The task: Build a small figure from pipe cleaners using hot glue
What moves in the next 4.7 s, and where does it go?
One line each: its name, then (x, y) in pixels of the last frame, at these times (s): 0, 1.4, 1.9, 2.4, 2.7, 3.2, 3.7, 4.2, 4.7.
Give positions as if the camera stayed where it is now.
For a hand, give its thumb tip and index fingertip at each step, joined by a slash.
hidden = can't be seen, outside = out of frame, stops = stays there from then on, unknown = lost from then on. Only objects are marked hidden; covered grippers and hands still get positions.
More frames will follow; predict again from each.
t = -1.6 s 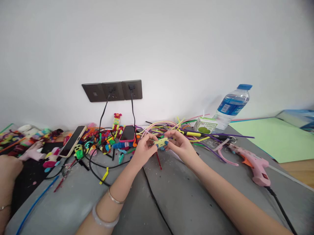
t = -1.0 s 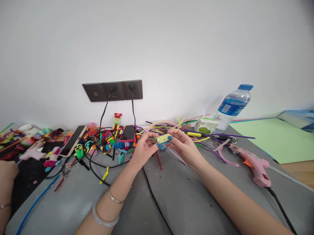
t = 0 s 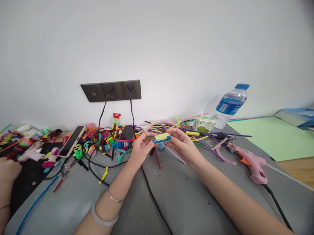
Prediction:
blue and yellow pipe cleaner figure piece: (161, 138) (159, 140) (159, 141) (156, 140) (154, 139) (153, 138) (148, 135) stops
black and yellow cutting pliers: hidden hidden (180, 139) (182, 134) (190, 125) (191, 128) (171, 138) stops
left hand: (157, 139)/(156, 137) (158, 143)/(154, 136) (159, 143)/(157, 136) (155, 144)/(155, 138) (154, 143)/(154, 137) (153, 142)/(153, 135) (148, 139)/(146, 135) (149, 140)/(149, 133) (150, 139)/(149, 133)
right hand: (168, 136)/(168, 133) (167, 140)/(162, 135) (177, 142)/(178, 131) (180, 140)/(180, 129) (189, 122)/(178, 124) (185, 133)/(177, 126) (172, 144)/(167, 132) (174, 143)/(168, 132) (177, 143)/(169, 133)

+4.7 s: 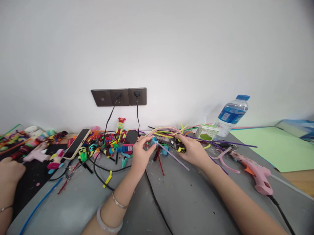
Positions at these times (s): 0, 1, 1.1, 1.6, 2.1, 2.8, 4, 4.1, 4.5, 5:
blue and yellow pipe cleaner figure piece: (155, 141) (158, 142) (159, 143) (164, 144) (167, 144) (166, 144) stops
black and yellow cutting pliers: (177, 144) (182, 141) (183, 141) (193, 162) hidden hidden hidden hidden hidden hidden
left hand: (154, 144)/(154, 138) (159, 145)/(158, 138) (159, 145)/(158, 138) (162, 149)/(158, 140) (164, 149)/(161, 140) (162, 147)/(159, 142) (164, 146)/(159, 143) (164, 147)/(160, 143) stops
right hand: (181, 149)/(173, 139) (181, 145)/(181, 135) (179, 145)/(182, 135) (175, 140)/(170, 139) (172, 144)/(169, 140) (172, 144)/(169, 139) (172, 143)/(171, 142) (172, 143)/(171, 142) (170, 146)/(171, 144) (170, 145)/(170, 144)

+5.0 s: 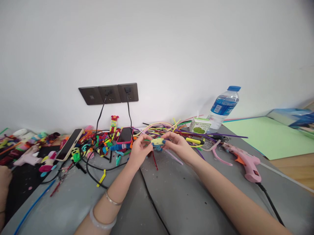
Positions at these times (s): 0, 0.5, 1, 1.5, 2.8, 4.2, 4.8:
right hand: (162, 141)/(163, 140) (161, 141)/(163, 139) (161, 142)/(164, 140) (162, 140)/(161, 136) (164, 139)/(163, 139) (163, 140)/(163, 140) (169, 138)/(167, 138)

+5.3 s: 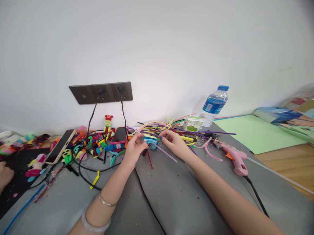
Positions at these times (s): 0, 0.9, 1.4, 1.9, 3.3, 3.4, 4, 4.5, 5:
blue and yellow pipe cleaner figure piece: (150, 140) (150, 139) (149, 139) (164, 164) (161, 163) stops
yellow pipe cleaner: hidden hidden hidden hidden hidden hidden (150, 116) (148, 133) (158, 139)
left hand: (149, 141)/(145, 136) (150, 143)/(145, 135) (150, 143)/(145, 136) (162, 167)/(164, 158) (157, 155)/(160, 152) (157, 155)/(160, 152) (157, 154)/(160, 152) (149, 147)/(153, 138) (150, 145)/(151, 139)
right hand: (162, 138)/(160, 139) (228, 148)/(240, 160) unknown

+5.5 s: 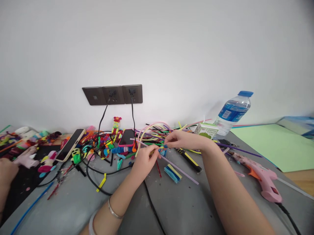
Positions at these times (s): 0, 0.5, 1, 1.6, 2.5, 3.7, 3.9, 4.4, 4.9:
black and yellow cutting pliers: (187, 157) (187, 157) (187, 157) (187, 157) (187, 157) (187, 157) (187, 157) (188, 149) (193, 133)
yellow pipe cleaner: (161, 148) (161, 142) (163, 151) (163, 152) (162, 151) (160, 141) (156, 140) (151, 139) (154, 139)
left hand: (159, 150)/(162, 153) (154, 143)/(157, 144) (165, 150)/(170, 152) (168, 156)/(172, 161) (168, 155)/(169, 160) (163, 149)/(166, 148) (160, 146)/(161, 143) (157, 143)/(155, 142) (158, 147)/(156, 141)
right hand: (166, 147)/(167, 152) (167, 144)/(170, 147) (164, 139)/(166, 142) (160, 140)/(163, 143) (152, 136)/(159, 141) (169, 132)/(169, 133) (181, 142)/(183, 141) (182, 152)/(179, 140) (185, 132)/(180, 138)

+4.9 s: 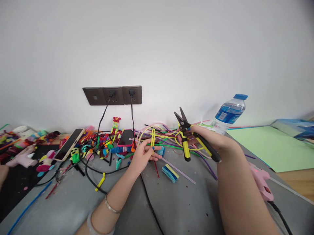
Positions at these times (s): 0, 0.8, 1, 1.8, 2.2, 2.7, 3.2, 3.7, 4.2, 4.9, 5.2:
black and yellow cutting pliers: (190, 134) (186, 150) (185, 149) (183, 147) (182, 147) (176, 145) (173, 149) (176, 141) (179, 144) (178, 153) (178, 153)
yellow pipe cleaner: (153, 139) (158, 142) (158, 142) (157, 140) (157, 138) (156, 142) (153, 142) (152, 139) (162, 151) (159, 145) (160, 141)
left hand: (157, 147)/(155, 141) (158, 151)/(159, 144) (156, 151)/(160, 144) (153, 148)/(158, 142) (152, 147)/(157, 141) (153, 147)/(153, 137) (156, 147)/(154, 152) (154, 143)/(152, 153) (156, 151)/(158, 150) (155, 149)/(157, 146) (155, 150)/(157, 147)
right hand: (183, 133)/(178, 139) (174, 143)/(173, 154) (173, 143)/(173, 153) unknown

